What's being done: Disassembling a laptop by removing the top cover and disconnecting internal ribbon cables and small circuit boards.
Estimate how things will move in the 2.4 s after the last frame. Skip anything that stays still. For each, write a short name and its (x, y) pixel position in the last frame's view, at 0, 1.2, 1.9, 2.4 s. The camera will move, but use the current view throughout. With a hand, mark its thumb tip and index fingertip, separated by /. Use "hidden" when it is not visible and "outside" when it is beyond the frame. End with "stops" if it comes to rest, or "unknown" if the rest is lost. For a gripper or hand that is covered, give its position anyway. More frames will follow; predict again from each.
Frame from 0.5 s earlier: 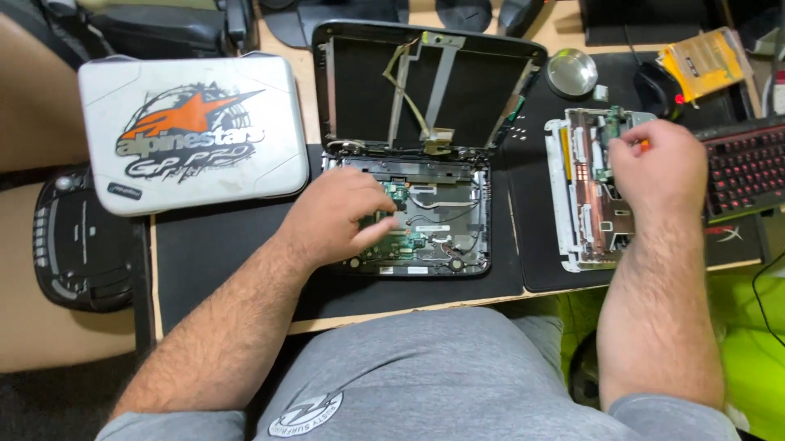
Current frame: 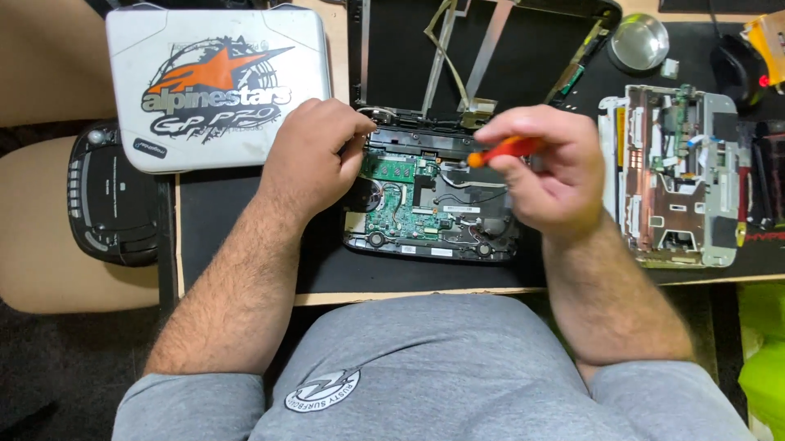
orange-handled screwdriver: (505, 149) (459, 137) stops
left hand: (355, 140)/(369, 134) (417, 173)/(408, 160) (424, 163)/(408, 158) (425, 169)/(407, 160)
right hand: (497, 162)/(506, 126) (437, 137)/(446, 122) (440, 129)/(450, 118) (440, 133)/(448, 126)

